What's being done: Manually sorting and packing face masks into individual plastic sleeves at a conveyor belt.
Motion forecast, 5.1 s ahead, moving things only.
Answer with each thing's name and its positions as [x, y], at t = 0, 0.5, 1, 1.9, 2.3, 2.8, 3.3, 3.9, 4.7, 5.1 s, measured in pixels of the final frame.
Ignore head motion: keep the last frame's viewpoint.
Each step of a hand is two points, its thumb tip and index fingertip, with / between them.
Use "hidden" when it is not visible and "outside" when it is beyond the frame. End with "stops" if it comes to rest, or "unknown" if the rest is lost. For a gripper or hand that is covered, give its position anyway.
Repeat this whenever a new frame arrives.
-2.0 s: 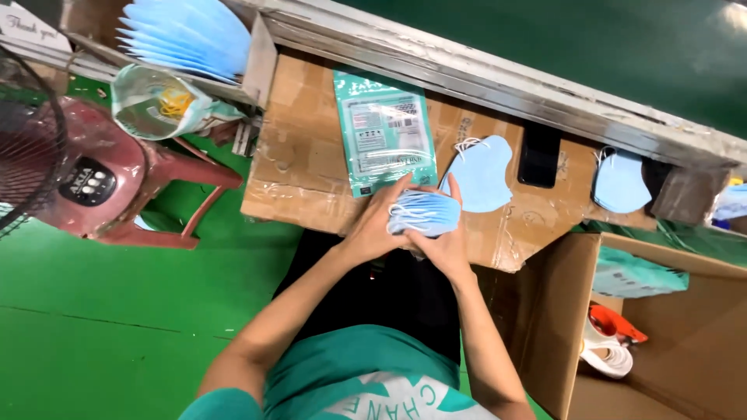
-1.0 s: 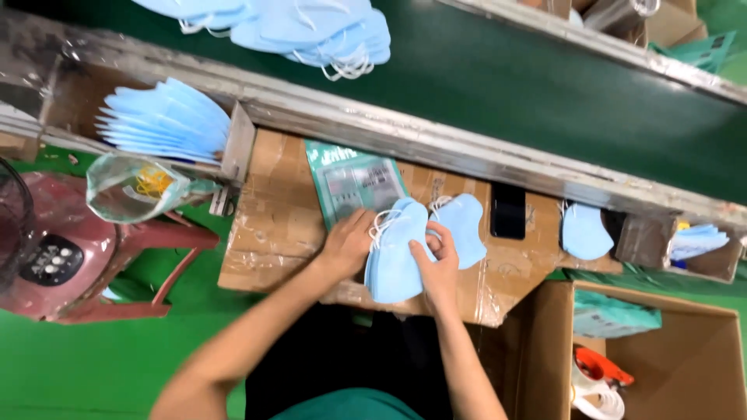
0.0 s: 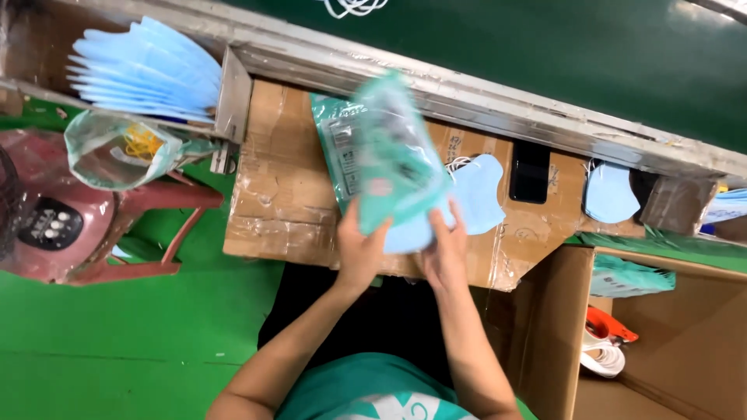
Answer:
stack of blue face masks: [411, 216] [416, 198] [404, 223] [409, 257] [431, 242] hidden hidden hidden hidden hidden
teal and clear plastic pouch: [391, 152] [400, 191] [405, 216] [410, 250] [437, 238] hidden hidden hidden hidden hidden
stack of blue face masks: hidden hidden hidden hidden outside outside [487, 251] [387, 235] [402, 217] [396, 232]
teal and clear plastic pouch: [341, 146] [341, 146] [341, 146] [341, 146] [341, 146] [341, 146] [341, 146] [341, 146] [351, 153] [366, 160]
left hand: [388, 212]/[382, 195] [423, 271]/[425, 260] [372, 220]/[371, 208] [393, 231]/[392, 227] [441, 204]/[436, 195] [453, 14]/outside [450, 263]/[464, 216] [382, 254]/[370, 213] [374, 204]/[383, 188] [372, 203]/[373, 192]
right hand: [424, 213]/[430, 197] [429, 220]/[435, 210] [460, 213]/[463, 199] [442, 224]/[441, 225] [456, 237]/[452, 223] outside [460, 249]/[470, 223] [395, 258]/[411, 215] [417, 205]/[421, 189] [402, 222]/[409, 215]

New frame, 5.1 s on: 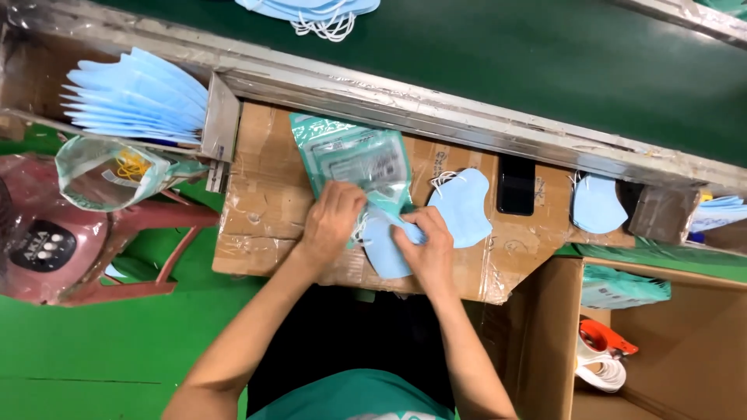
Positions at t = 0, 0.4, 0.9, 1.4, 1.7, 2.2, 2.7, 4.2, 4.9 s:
stack of blue face masks: [389, 237] [413, 237] [402, 195] [392, 249] [402, 261] [402, 273] hidden hidden hidden
teal and clear plastic pouch: [356, 166] [391, 174] [374, 168] [524, 237] [516, 258] [492, 263] hidden hidden hidden
stack of blue face masks: hidden hidden hidden outside outside outside outside [414, 239] [379, 242]
left hand: [364, 209]/[364, 198] [363, 224]/[352, 202] [385, 235]/[380, 220] [398, 247]/[403, 227] [362, 226]/[363, 214] [371, 229]/[369, 224] [357, 13]/outside [364, 237]/[359, 208] [357, 226]/[359, 213]
right hand: [395, 228]/[402, 221] [426, 222]/[430, 215] [408, 235]/[399, 226] [408, 255]/[415, 238] [454, 226]/[453, 220] [427, 248]/[441, 217] [568, 231]/[557, 218] [433, 250]/[435, 246] [392, 233]/[391, 220]

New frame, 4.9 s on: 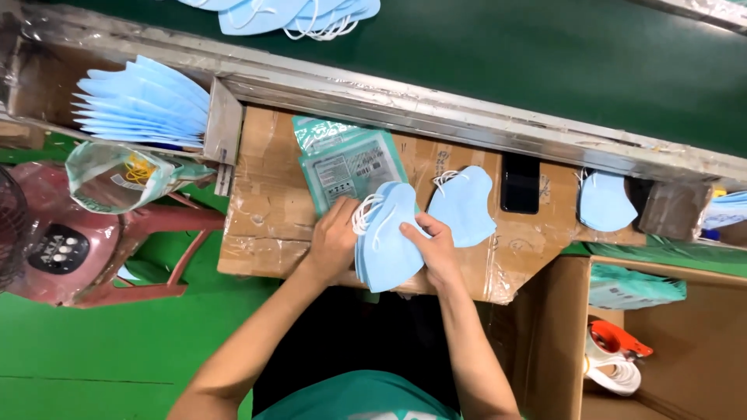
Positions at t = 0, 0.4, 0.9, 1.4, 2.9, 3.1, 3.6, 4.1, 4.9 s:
stack of blue face masks: [389, 237] [402, 225] [392, 213] [408, 236] hidden hidden hidden hidden hidden
teal and clear plastic pouch: [348, 167] [402, 158] [356, 160] [374, 239] hidden hidden hidden hidden hidden
stack of blue face masks: [465, 205] [465, 205] [465, 205] [465, 205] [466, 210] [474, 228] [386, 229] [317, 229] [255, 234]
bunch of spare blue face masks: [146, 91] [146, 91] [146, 91] [146, 91] [146, 91] [146, 91] [146, 91] [146, 91] [121, 86]
left hand: [365, 222]/[368, 208] [381, 235]/[371, 221] [376, 226]/[371, 213] [406, 264]/[407, 240] [456, 216]/[440, 184] [459, 233]/[452, 206] [363, 226]/[379, 213] [307, 230]/[319, 211] [240, 248]/[244, 230]
right hand: [401, 228]/[400, 216] [417, 218]/[422, 212] [410, 238]/[402, 227] [413, 254]/[416, 231] [540, 224]/[543, 210] [466, 234]/[493, 211] [437, 234]/[436, 216] [346, 242]/[342, 232] [109, 94]/[77, 57]

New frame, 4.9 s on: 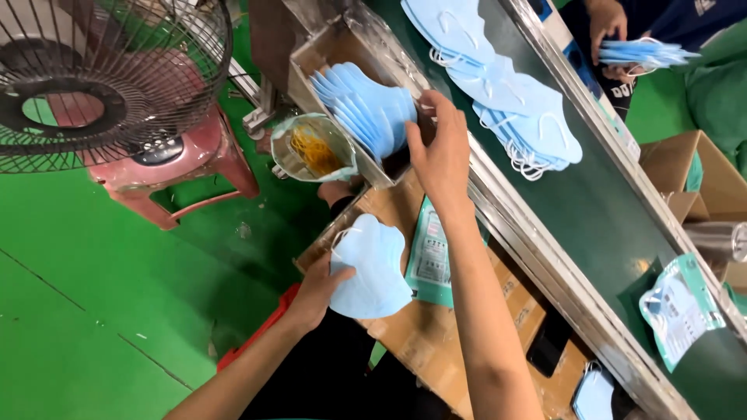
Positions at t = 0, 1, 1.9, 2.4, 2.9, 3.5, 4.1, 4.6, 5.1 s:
stack of blue face masks: [370, 267] [441, 279] [517, 371] [475, 347] [499, 357] [515, 334] [546, 377] [530, 401] [526, 402]
teal and clear plastic pouch: [432, 254] [432, 254] [453, 261] [459, 267] [503, 299] [488, 305] [491, 355] [493, 383] [489, 381]
bunch of spare blue face masks: [379, 107] [453, 273] hidden hidden hidden hidden hidden hidden hidden
left hand: [350, 269]/[354, 254] [420, 287]/[428, 275] [479, 341]/[495, 325] [479, 327]/[492, 320] [519, 368]/[524, 360] [495, 356]/[493, 333] [547, 368]/[550, 360] [534, 368]/[533, 364] [546, 381]/[545, 375]
right hand: [411, 127]/[425, 99] [482, 322]/[492, 306] [525, 385]/[525, 372] [496, 344]/[503, 333] [512, 359]/[520, 356] [494, 360]/[488, 348] [552, 397]/[575, 389] [564, 395]/[562, 399] [528, 391]/[530, 391]

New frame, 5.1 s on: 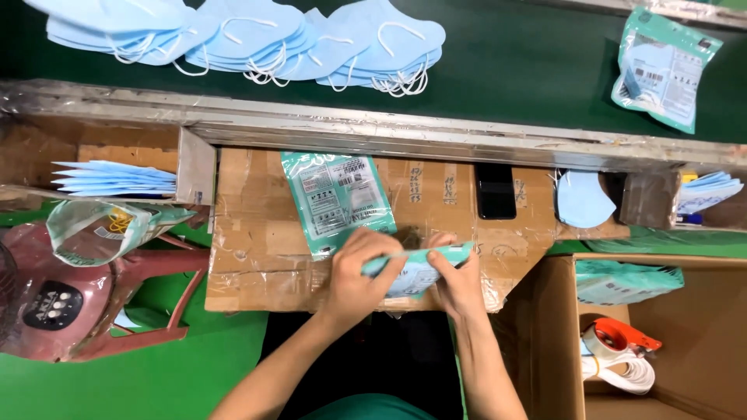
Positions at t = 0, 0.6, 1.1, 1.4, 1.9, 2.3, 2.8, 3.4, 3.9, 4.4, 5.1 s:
stack of blue face masks: [379, 44] [398, 45] [443, 263] [426, 268] [425, 252] [382, 260] [389, 272] [403, 243] [397, 248] [396, 303] [409, 308]
teal and clear plastic pouch: [338, 201] [338, 201] [338, 201] [338, 201] [338, 201] [334, 195] [349, 210] [361, 214] [391, 247] [406, 298] [406, 307]
left hand: [400, 253]/[395, 250] [405, 68]/[410, 55] [416, 288]/[402, 215] [423, 290]/[397, 217] [404, 267]/[392, 224] [351, 245]/[361, 227] [368, 251]/[367, 248] [378, 251]/[363, 231] [406, 314]/[405, 295] [351, 275]/[351, 262] [399, 297]/[395, 294]
right hand: [427, 259]/[432, 256] [547, 232]/[556, 209] [438, 285]/[457, 230] [408, 286]/[445, 228] [448, 260]/[448, 244] [404, 245]/[404, 231] [399, 255]/[408, 246] [413, 251]/[414, 236] [417, 270]/[426, 261] [441, 263]/[440, 259] [423, 289]/[428, 287]

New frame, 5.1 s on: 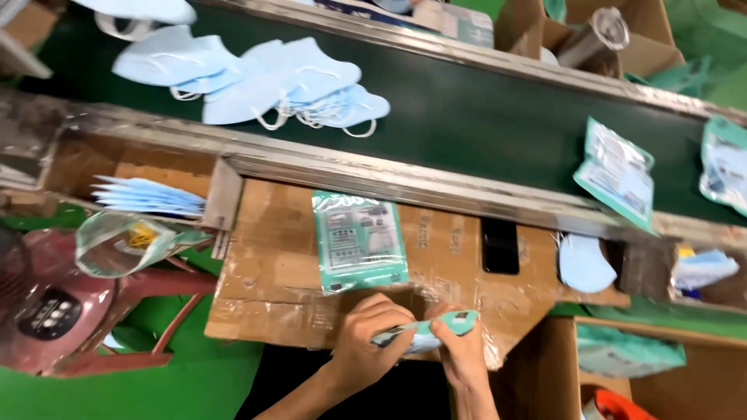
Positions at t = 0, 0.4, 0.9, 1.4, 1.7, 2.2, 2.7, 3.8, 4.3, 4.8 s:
stack of blue face masks: [298, 87] [285, 79] [439, 243] [438, 300] [434, 306] [426, 303] [436, 303] [406, 311] [421, 292] [425, 256]
teal and clear plastic pouch: [360, 241] [360, 241] [360, 241] [360, 241] [360, 241] [360, 241] [360, 241] [390, 245] [390, 252] [415, 245]
left hand: [412, 327]/[408, 325] [340, 134]/[314, 70] [443, 272]/[464, 261] [418, 330]/[407, 257] [415, 327]/[406, 263] [419, 327]/[402, 264] [421, 316]/[414, 271] [398, 290]/[400, 281] [403, 298]/[397, 282] [422, 316]/[427, 310]
right hand: [432, 326]/[436, 325] [668, 283]/[653, 289] [466, 276]/[483, 241] [425, 320]/[450, 280] [425, 325]/[456, 275] [413, 332]/[455, 272] [429, 320]/[453, 277] [412, 298]/[423, 289] [430, 287]/[440, 273] [439, 290]/[433, 286]

